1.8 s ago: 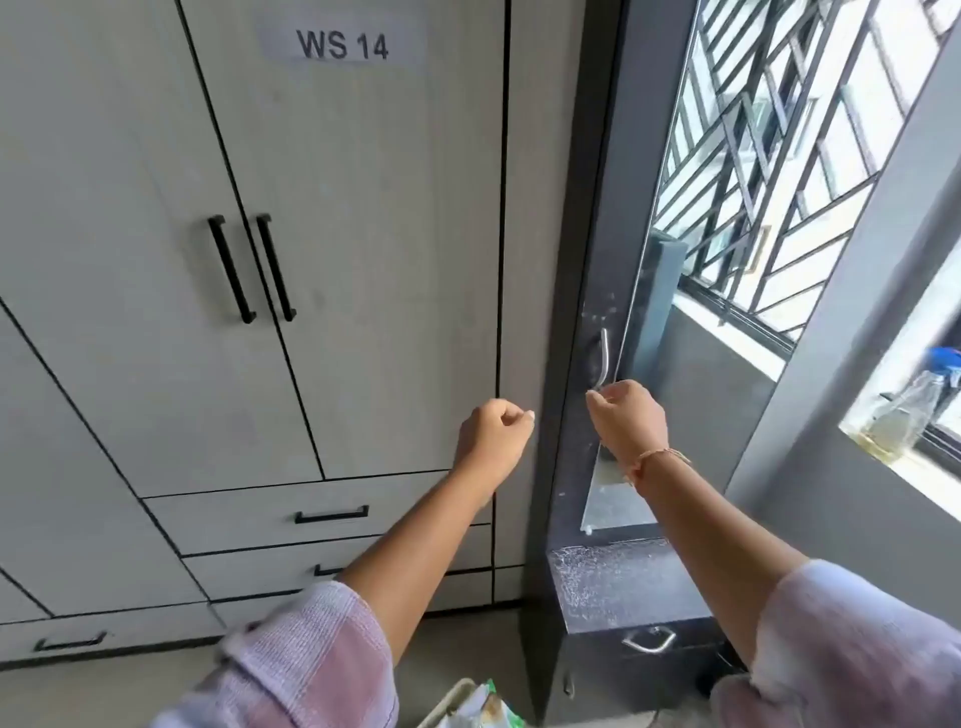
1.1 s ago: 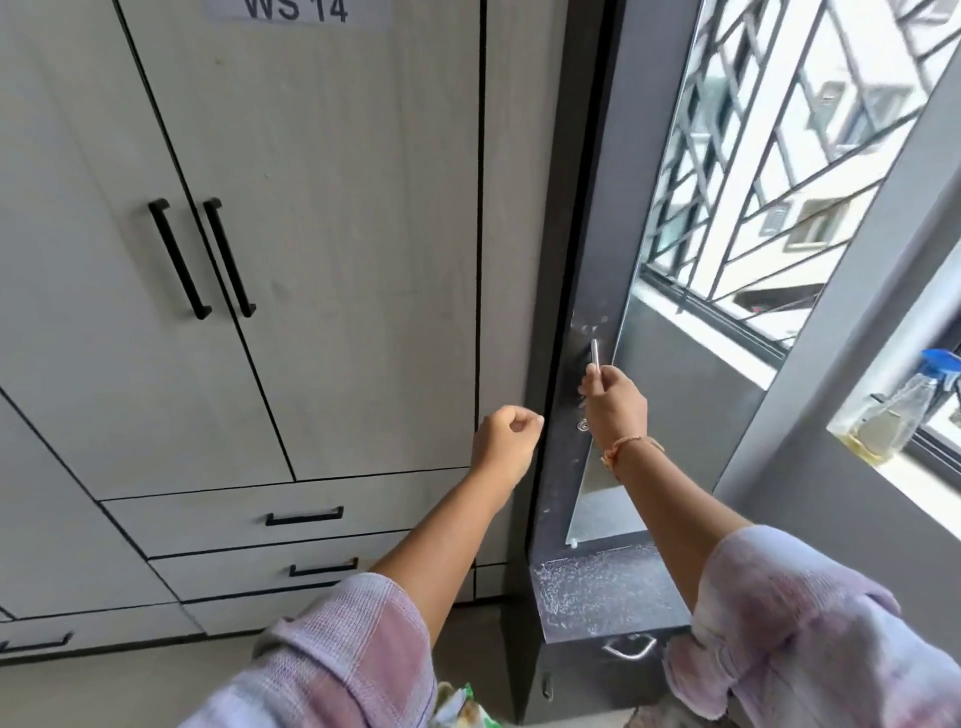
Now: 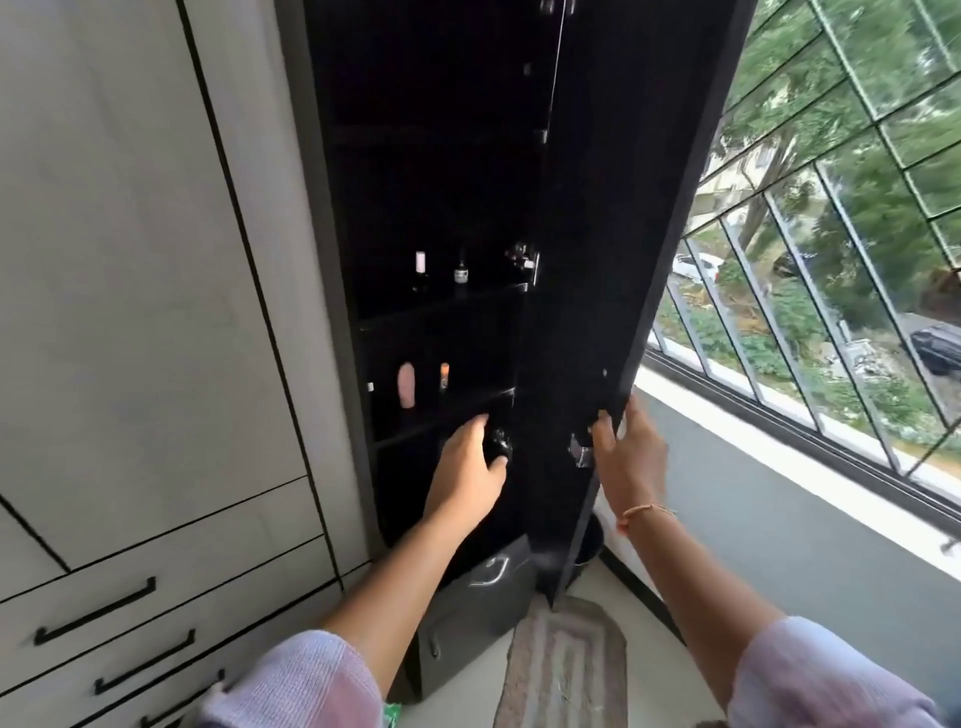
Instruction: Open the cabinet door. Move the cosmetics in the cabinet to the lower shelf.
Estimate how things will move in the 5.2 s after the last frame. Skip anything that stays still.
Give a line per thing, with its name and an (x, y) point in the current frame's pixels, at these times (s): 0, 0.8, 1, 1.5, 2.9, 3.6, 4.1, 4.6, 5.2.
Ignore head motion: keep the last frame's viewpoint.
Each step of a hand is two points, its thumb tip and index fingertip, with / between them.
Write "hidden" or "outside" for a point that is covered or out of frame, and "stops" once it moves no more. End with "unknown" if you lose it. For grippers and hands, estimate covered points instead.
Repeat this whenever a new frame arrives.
dark mirrored cabinet door: (623, 225) (651, 241) (581, 406) stops
white-capped nail polish: (420, 270) (420, 270) (420, 270) (420, 270) (419, 262) (434, 467) (438, 524) (442, 533) (442, 533)
small black-capped bottle: (461, 272) (461, 272) (461, 272) (461, 272) (458, 275) (479, 464) (468, 527) stops
left hand: (502, 452)/(482, 409) (563, 425)/(526, 378) (559, 423)/(514, 374) (502, 397)/(455, 358) (432, 259)/(425, 261) (445, 467)/(441, 462) (447, 523)/(443, 518) (451, 529)/(439, 520) (437, 386)/(427, 369)
right hand: (606, 415)/(615, 381) (620, 393)/(641, 351) (589, 397)/(606, 354) (511, 363)/(525, 337) (451, 256)/(461, 254) (472, 455)/(478, 455) (464, 525)/(460, 522) (463, 531)/(462, 507) (450, 378)/(453, 363)

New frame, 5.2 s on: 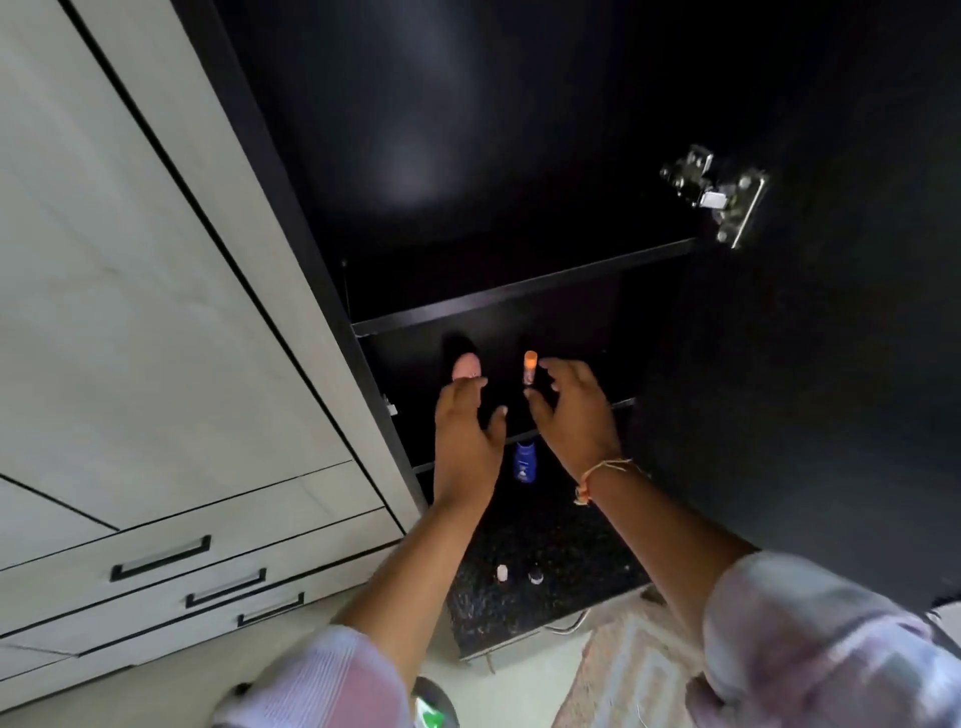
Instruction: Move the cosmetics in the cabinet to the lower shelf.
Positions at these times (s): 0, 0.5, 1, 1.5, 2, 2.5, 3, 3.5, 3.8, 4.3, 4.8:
pink bottle: (467, 369) (466, 369) (464, 375) (463, 557) (481, 597) stops
orange-capped tube: (530, 368) (528, 361) (529, 367) (547, 522) (536, 541) stops
blue lotion bottle: (524, 462) (524, 462) (524, 462) (524, 462) (524, 462) (524, 462) (524, 462) (521, 460) (524, 469) (564, 524) (563, 526)
left hand: (503, 409)/(488, 378) (484, 370)/(459, 349) (470, 379)/(464, 375) (468, 566)/(462, 565) (488, 609)/(480, 600) (494, 608)/(477, 585) (505, 545)/(483, 529) (507, 505)/(495, 485) (508, 507)/(497, 487) (511, 526)/(502, 505) (510, 526)/(503, 504)
right hand: (528, 393)/(537, 365) (515, 366)/(525, 338) (523, 373)/(529, 365) (546, 524)/(542, 508) (540, 536)/(528, 532) (539, 543)/(530, 532) (545, 510)/(547, 491) (520, 462)/(522, 439) (530, 463)/(522, 443) (558, 520)/(561, 503) (558, 527)/(568, 495)

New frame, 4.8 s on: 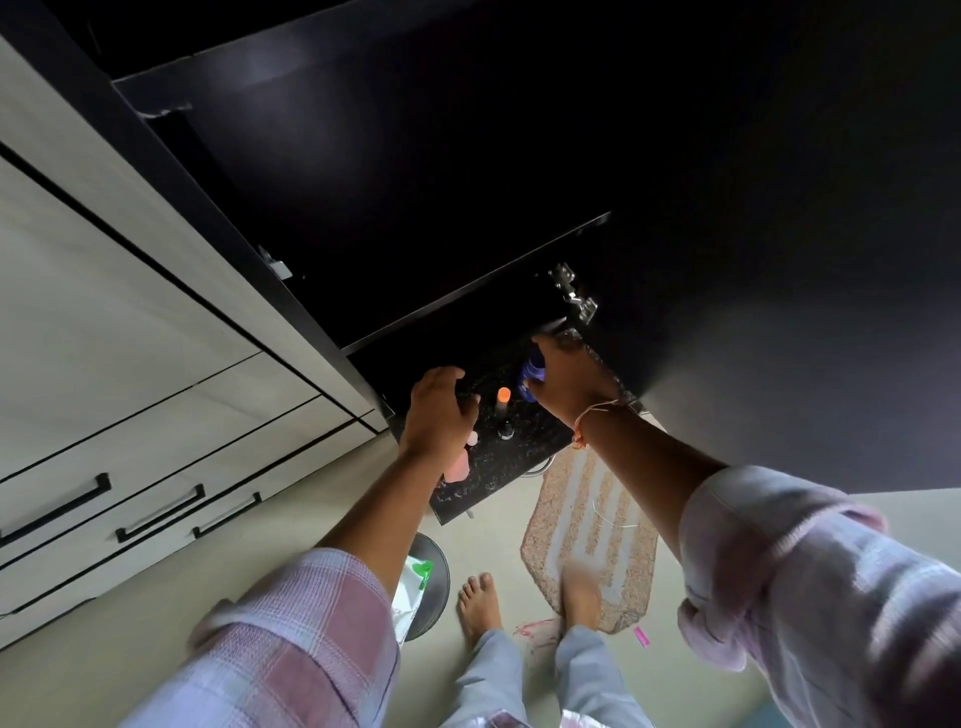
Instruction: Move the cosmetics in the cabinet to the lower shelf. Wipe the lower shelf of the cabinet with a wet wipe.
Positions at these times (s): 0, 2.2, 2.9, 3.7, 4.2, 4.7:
white wet wipe: hidden (382, 607) (385, 597) (537, 543) (588, 446) (595, 373)
left hand: (475, 391)/(462, 369) (383, 618)/(383, 614) (385, 615)/(376, 618) (531, 546)/(526, 550) (579, 452)/(585, 437) (562, 439)/(551, 416)
right hand: (529, 382)/(535, 345) (398, 646)/(400, 616) (397, 630)/(409, 592) (556, 541)/(552, 528) (600, 448)/(594, 429) (596, 404)/(590, 376)

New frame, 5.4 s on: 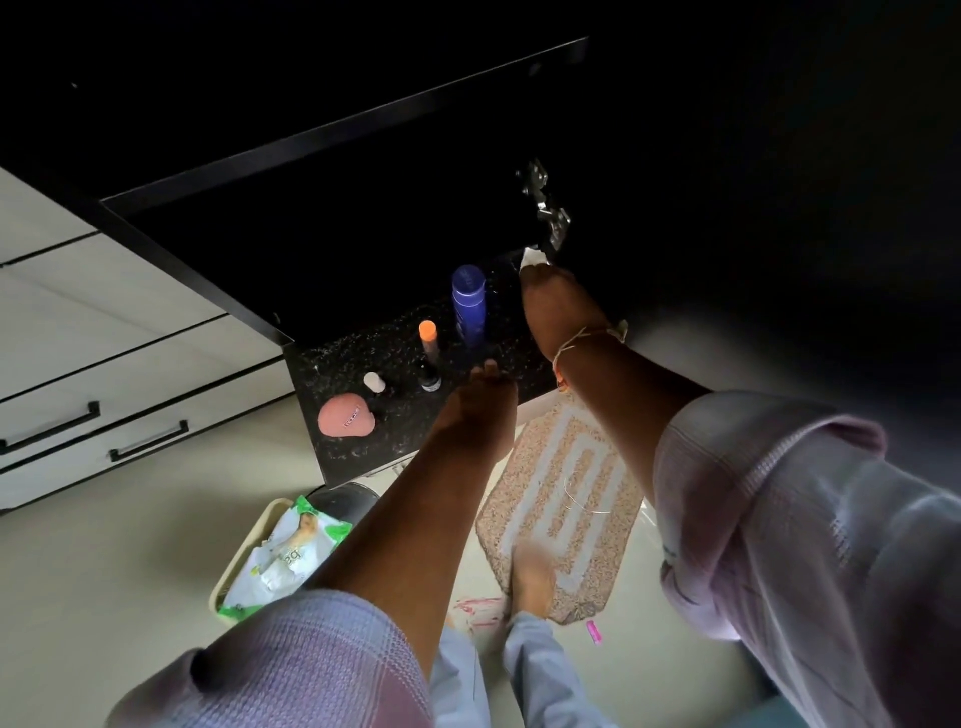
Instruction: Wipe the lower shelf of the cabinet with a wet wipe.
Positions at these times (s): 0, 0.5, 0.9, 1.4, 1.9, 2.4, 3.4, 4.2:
white wet wipe: (533, 261) (540, 269) (581, 337) (509, 344) (494, 279) (585, 346) (549, 353) (468, 382)
left hand: (489, 412)/(495, 355) (487, 411)/(490, 356) (489, 399)/(490, 357) (487, 401)/(496, 360) (487, 419)/(494, 359) (489, 400)/(502, 355) (471, 435)/(480, 370) (454, 463)/(455, 398)
right hand: (540, 281)/(533, 272) (541, 307)/(549, 298) (571, 378)/(576, 339) (522, 359)/(520, 353) (505, 303)/(494, 312) (589, 379)/(585, 336) (566, 377)/(541, 358) (500, 398)/(478, 385)

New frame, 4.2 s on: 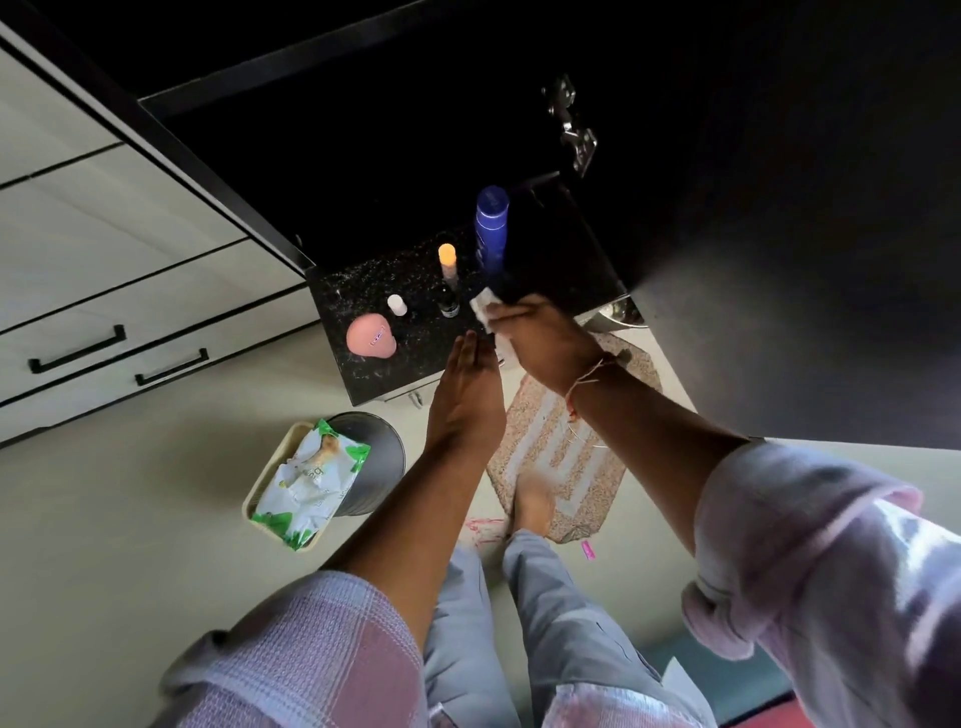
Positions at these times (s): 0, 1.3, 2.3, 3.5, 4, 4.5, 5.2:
white wet wipe: (486, 309) (545, 243) (514, 223) (535, 289) (556, 283) (460, 381) (317, 445)
left hand: (473, 384)/(475, 324) (494, 371)/(489, 304) (486, 378)/(490, 309) (490, 365)/(492, 310) (463, 396)/(456, 347) (454, 424)/(439, 381) (354, 437)/(359, 427)
right hand: (518, 325)/(496, 313) (566, 277)/(541, 243) (519, 219)/(512, 216) (559, 292)/(541, 278) (579, 290)/(571, 280) (475, 374)/(471, 395) (343, 439)/(331, 432)

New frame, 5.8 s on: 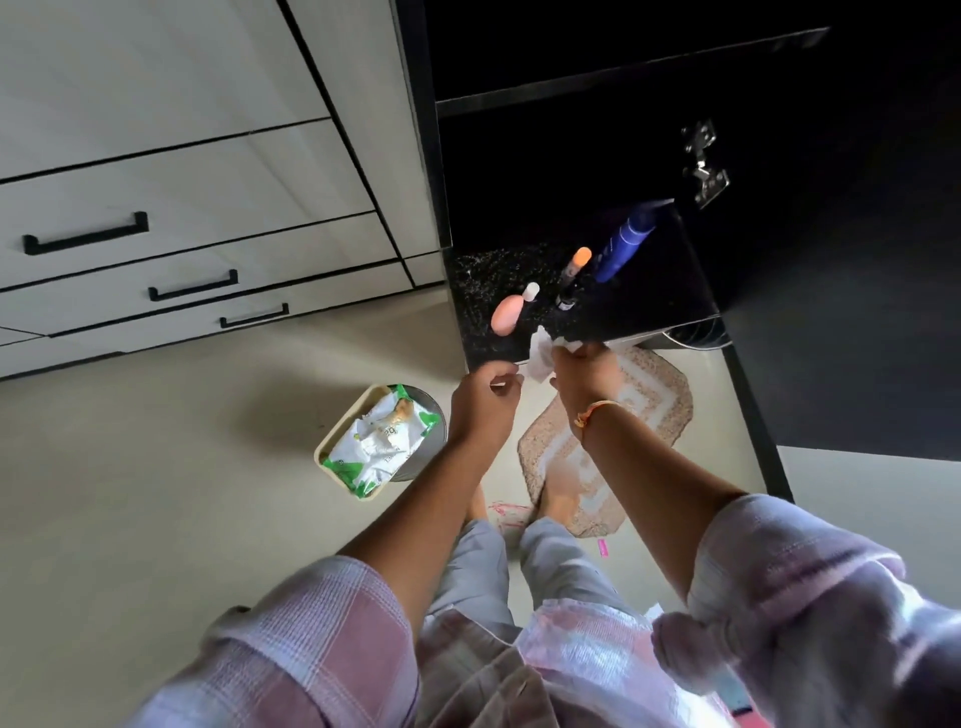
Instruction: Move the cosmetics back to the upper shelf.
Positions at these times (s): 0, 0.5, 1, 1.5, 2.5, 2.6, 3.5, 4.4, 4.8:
orange-capped tube: (577, 264) (577, 264) (577, 264) (581, 257) (536, 202) (528, 201) (544, 191) outside outside
blue lotion bottle: (623, 245) (623, 245) (623, 245) (638, 238) (608, 169) (598, 165) (592, 167) (654, 132) (654, 132)
white wet wipe: (542, 354) (545, 321) (578, 317) stops
left hand: (517, 377)/(519, 370) (547, 351)/(551, 343) (589, 270)/(593, 262) (595, 256)/(601, 227) (564, 196)/(554, 175) (552, 192)/(543, 170) (567, 182)/(563, 162) outside outside
right hand: (553, 347)/(555, 351) (562, 319)/(565, 337) (623, 279)/(653, 262) (633, 257)/(639, 235) (601, 163)/(621, 148) (590, 150)/(609, 141) (577, 172)/(602, 142) (656, 13)/outside (627, 7)/outside

